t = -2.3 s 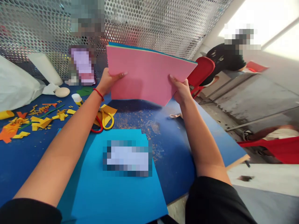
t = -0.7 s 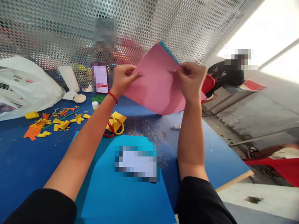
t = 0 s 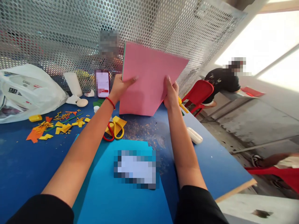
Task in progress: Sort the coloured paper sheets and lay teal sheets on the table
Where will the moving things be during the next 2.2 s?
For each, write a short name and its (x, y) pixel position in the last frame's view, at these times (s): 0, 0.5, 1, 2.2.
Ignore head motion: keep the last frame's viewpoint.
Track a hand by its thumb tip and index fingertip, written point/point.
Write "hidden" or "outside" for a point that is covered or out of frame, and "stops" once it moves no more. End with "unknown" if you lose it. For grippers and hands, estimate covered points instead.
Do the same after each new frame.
left hand: (141, 77)/(136, 76) (139, 86)/(138, 83) (139, 86)/(134, 92) (138, 95)/(136, 97)
right hand: (168, 76)/(163, 75) (163, 82)/(161, 81) (159, 85)/(161, 83) (153, 94)/(155, 91)

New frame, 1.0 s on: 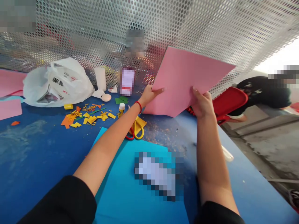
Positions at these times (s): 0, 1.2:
left hand: (169, 87)/(161, 92) (164, 96)/(160, 98)
right hand: (194, 88)/(194, 86) (182, 97)/(183, 94)

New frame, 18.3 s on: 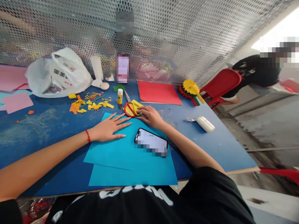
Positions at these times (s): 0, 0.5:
red and yellow scissors: (131, 106) (131, 97)
left hand: (125, 136)/(132, 124) (132, 123)/(133, 112)
right hand: (137, 118)/(135, 113) (138, 104)/(136, 103)

